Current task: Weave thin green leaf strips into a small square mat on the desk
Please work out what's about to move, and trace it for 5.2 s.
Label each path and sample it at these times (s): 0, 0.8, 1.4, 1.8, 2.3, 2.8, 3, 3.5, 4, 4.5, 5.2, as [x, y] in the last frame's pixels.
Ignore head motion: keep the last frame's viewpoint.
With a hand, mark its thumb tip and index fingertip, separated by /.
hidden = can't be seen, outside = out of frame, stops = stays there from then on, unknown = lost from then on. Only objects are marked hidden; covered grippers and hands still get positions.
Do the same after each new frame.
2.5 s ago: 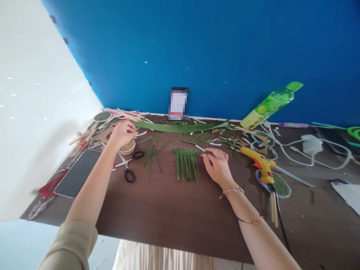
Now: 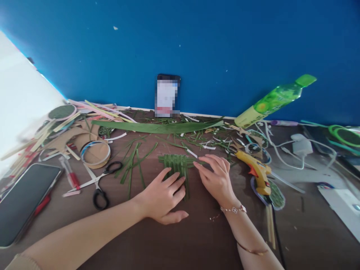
thin green leaf strip: [193, 164] [193, 166] [191, 165] [191, 166] [190, 167] [187, 168] stops
left hand: [186, 214]/[185, 189] [187, 218]/[184, 191] [188, 215]/[186, 187] [187, 213]/[185, 185] [188, 215]/[185, 185] [182, 202]/[182, 184] [182, 203]/[181, 185] [182, 202]/[180, 186] [182, 200]/[180, 186] stops
right hand: [201, 166]/[193, 164] [200, 166]/[192, 166] [198, 166]/[192, 166] [196, 166]/[192, 167] [195, 167]/[192, 167] [195, 169]/[188, 168] [194, 168]/[188, 169] [196, 168]/[188, 169] [196, 169]/[188, 169] [194, 170]/[186, 170] [191, 168]/[186, 170]

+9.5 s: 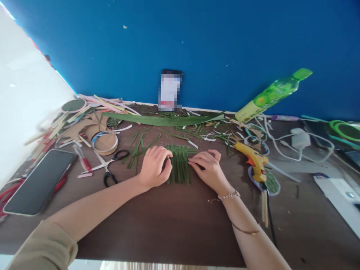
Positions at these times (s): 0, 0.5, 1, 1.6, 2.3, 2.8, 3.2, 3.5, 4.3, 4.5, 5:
left hand: [168, 159]/[171, 159] [175, 181]/[177, 166] [173, 186]/[174, 169] [173, 188]/[176, 170] [174, 182]/[174, 170] [173, 181]/[175, 169] [172, 180]/[175, 170] [173, 180]/[176, 172] [172, 182]/[174, 175] [172, 182]/[173, 175] [173, 186]/[175, 171]

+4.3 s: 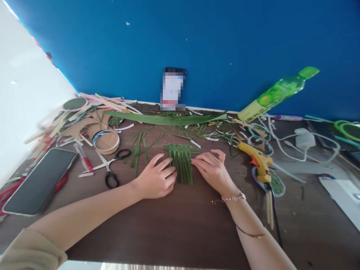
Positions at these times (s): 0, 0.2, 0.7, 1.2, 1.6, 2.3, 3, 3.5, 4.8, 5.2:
left hand: [175, 182]/[176, 175] [175, 182]/[176, 175] [176, 186]/[177, 171] [176, 186]/[175, 171] [175, 187]/[176, 171] [172, 184]/[173, 170] [170, 179]/[169, 180] [173, 180]/[170, 181] [174, 183]/[169, 171] [174, 182]/[170, 171]

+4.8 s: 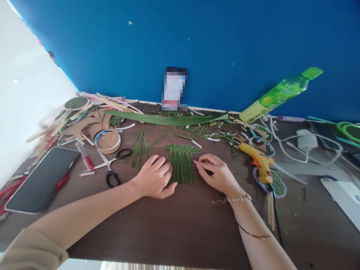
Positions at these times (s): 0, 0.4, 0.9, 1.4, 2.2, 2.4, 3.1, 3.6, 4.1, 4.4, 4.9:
left hand: [175, 183]/[170, 171] [175, 182]/[171, 171] [174, 182]/[172, 169] [175, 180]/[173, 168] [175, 181]/[174, 166] [176, 183]/[174, 165] [168, 167]/[169, 156] [167, 159]/[164, 157] [166, 157]/[165, 159] [167, 160]/[166, 161] [167, 159]/[169, 161]
right hand: [198, 165]/[192, 164] [198, 164]/[191, 163] [199, 163]/[191, 160] [199, 164]/[191, 160] [198, 165]/[191, 160] [199, 165]/[192, 160] [200, 159]/[203, 162] [200, 159]/[202, 161] [200, 158]/[202, 162] [200, 160]/[199, 161] [199, 159]/[196, 160]

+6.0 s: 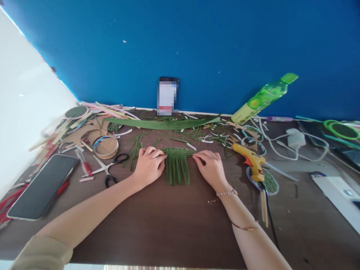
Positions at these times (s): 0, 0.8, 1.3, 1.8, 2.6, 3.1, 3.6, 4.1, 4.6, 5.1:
left hand: [163, 159]/[167, 158] [162, 157]/[166, 156] [163, 156]/[165, 157] [166, 164]/[169, 159] [168, 168]/[170, 162] stops
right hand: [195, 155]/[192, 157] [195, 155]/[192, 157] [194, 154]/[192, 156] [188, 160]/[185, 155] [181, 166]/[178, 156] [182, 166]/[178, 154] [185, 164]/[180, 154] [183, 167]/[179, 156] stops

